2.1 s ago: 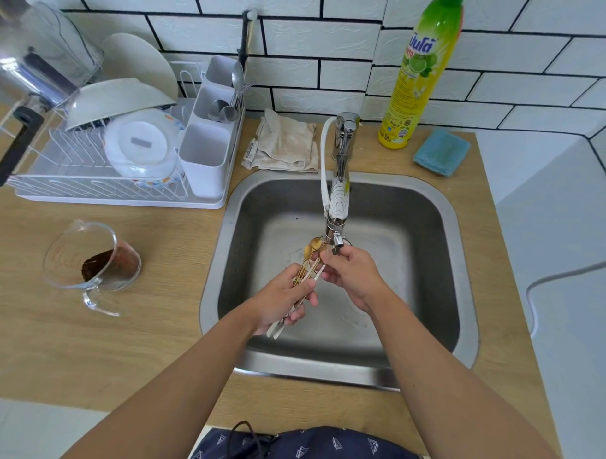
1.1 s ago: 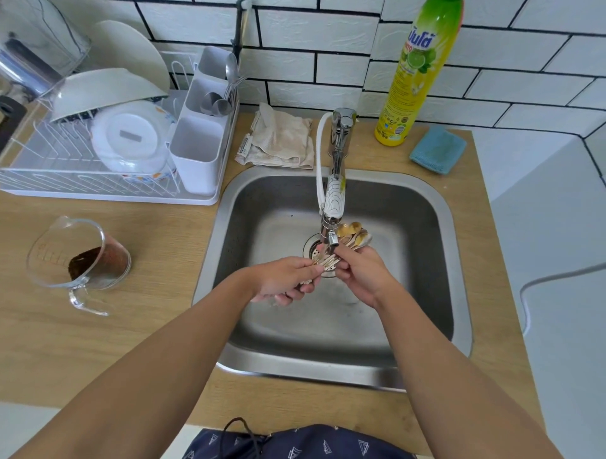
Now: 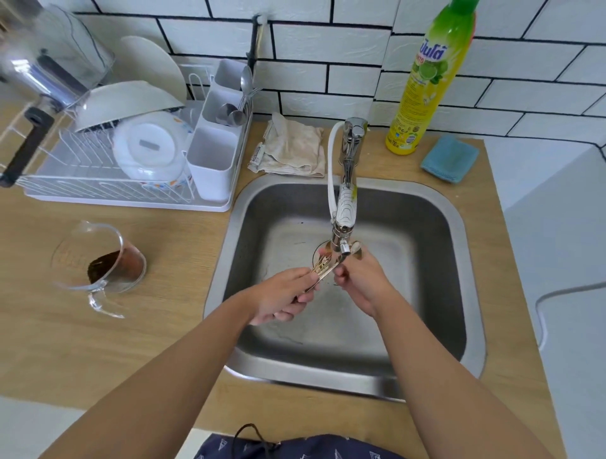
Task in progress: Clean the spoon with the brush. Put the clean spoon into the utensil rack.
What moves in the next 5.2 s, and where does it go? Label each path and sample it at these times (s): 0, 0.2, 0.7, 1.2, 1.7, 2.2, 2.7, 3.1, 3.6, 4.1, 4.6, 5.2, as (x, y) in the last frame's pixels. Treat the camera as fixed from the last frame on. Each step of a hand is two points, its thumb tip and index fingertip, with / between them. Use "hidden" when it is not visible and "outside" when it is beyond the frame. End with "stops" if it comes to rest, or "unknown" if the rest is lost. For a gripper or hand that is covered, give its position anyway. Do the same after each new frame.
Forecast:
bunch of gold and silver spoons: (319, 275) (307, 285) (306, 281) (285, 233) (282, 242) (284, 243) (272, 264) (277, 264) (263, 221) (278, 239) (284, 245) (282, 238)
left hand: (319, 275)/(315, 290) (303, 297)/(297, 307) (311, 288)/(310, 300) (289, 236)/(285, 250) (283, 250)/(279, 262) (283, 255)/(278, 262) (277, 270)/(273, 273) (282, 270)/(277, 275) (266, 231)/(259, 252) (274, 253)/(267, 268) (281, 259)/(275, 270) (280, 245)/(274, 258)
right hand: (332, 253)/(330, 246) (330, 255)/(319, 254) (333, 257)/(328, 259) (384, 239)/(390, 241) (377, 268)/(385, 269) (375, 273)/(379, 273) (345, 135)/(341, 147) (372, 150)/(362, 156) (430, 226)/(444, 235) (406, 268)/(416, 277) (392, 279)/(390, 278) (395, 266)/(400, 270)

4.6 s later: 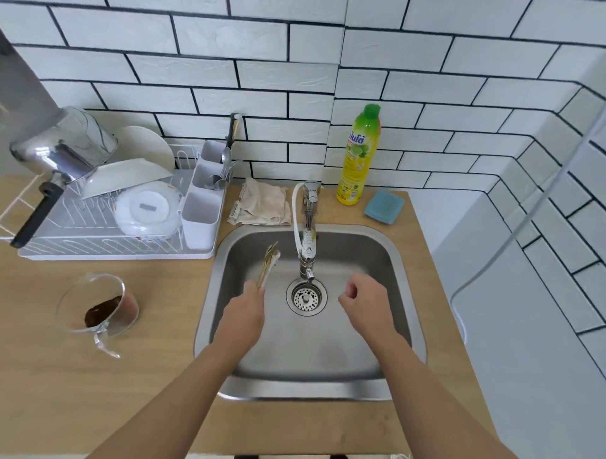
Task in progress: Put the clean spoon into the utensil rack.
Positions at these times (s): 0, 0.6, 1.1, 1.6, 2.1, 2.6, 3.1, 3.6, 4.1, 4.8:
bunch of gold and silver spoons: (262, 279) (260, 273) (262, 263) (261, 265) (266, 276) (260, 304) (264, 301) (322, 311) (333, 304) (337, 303)
left hand: (260, 291)/(256, 300) (259, 279)/(255, 291) (264, 269)/(257, 285) (262, 273)/(256, 286) (256, 289)/(255, 296) (248, 314)/(246, 319) (260, 332)/(254, 318) (317, 304)/(316, 331) (257, 271)/(283, 283) (275, 274)/(299, 286)
right hand: (349, 299)/(347, 297) (350, 288)/(353, 290) (350, 279)/(354, 281) (355, 288)/(358, 289) (360, 288)/(360, 288) (346, 322)/(345, 304) (324, 304)/(333, 305) (324, 299)/(318, 303) (332, 294)/(321, 297) (321, 299)/(313, 303)

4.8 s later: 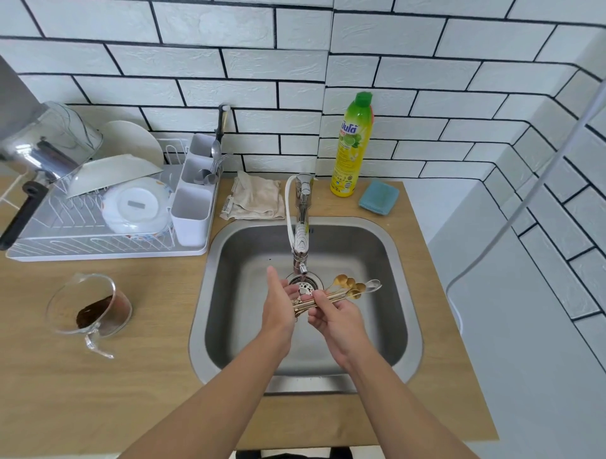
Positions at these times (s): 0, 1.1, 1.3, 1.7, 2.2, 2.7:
bunch of gold and silver spoons: (331, 296) (255, 157) (224, 159) (207, 192) (208, 197) (206, 198)
left hand: (268, 269)/(293, 281) (132, 178)/(170, 181) (124, 169)/(159, 177) (143, 172)/(167, 182) (150, 176)/(166, 182) (150, 177)/(165, 182)
right hand: (315, 293)/(307, 298) (238, 164)/(230, 172) (211, 167)/(203, 174) (195, 193)/(196, 205) (190, 213)/(199, 204) (197, 218)/(217, 192)

